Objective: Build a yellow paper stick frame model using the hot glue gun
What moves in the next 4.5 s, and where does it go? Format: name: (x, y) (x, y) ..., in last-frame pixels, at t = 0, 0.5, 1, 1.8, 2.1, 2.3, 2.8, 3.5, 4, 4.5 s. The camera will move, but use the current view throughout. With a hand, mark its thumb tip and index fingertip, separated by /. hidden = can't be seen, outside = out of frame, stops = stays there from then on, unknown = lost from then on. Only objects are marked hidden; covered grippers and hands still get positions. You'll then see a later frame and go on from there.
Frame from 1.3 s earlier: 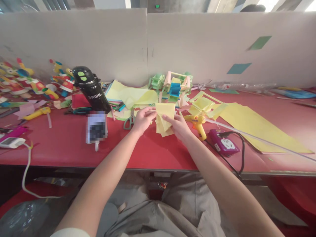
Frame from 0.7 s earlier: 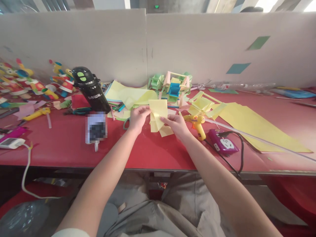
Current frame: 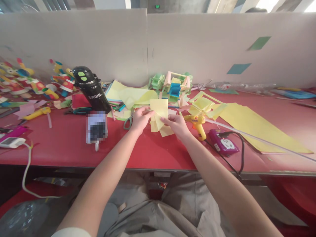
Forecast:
small yellow paper sheet: (159, 112) (158, 114) (159, 113) (166, 115) (166, 115) (166, 115) (165, 115) (156, 108) (162, 114) (157, 110)
left hand: (156, 111)/(154, 108) (158, 112)/(154, 112) (156, 112)/(155, 111) (160, 116)/(162, 114) (162, 116)/(162, 115) (161, 115)/(161, 115) (158, 114)/(159, 113) (153, 107)/(152, 108) (158, 110)/(157, 111) (153, 108)/(151, 110)
right hand: (160, 118)/(163, 123) (160, 118)/(164, 123) (161, 117)/(165, 123) (163, 118)/(161, 117) (163, 117)/(162, 118) (163, 117)/(161, 118) (163, 119)/(156, 116) (160, 119)/(158, 122) (164, 113)/(162, 118) (160, 117)/(160, 122)

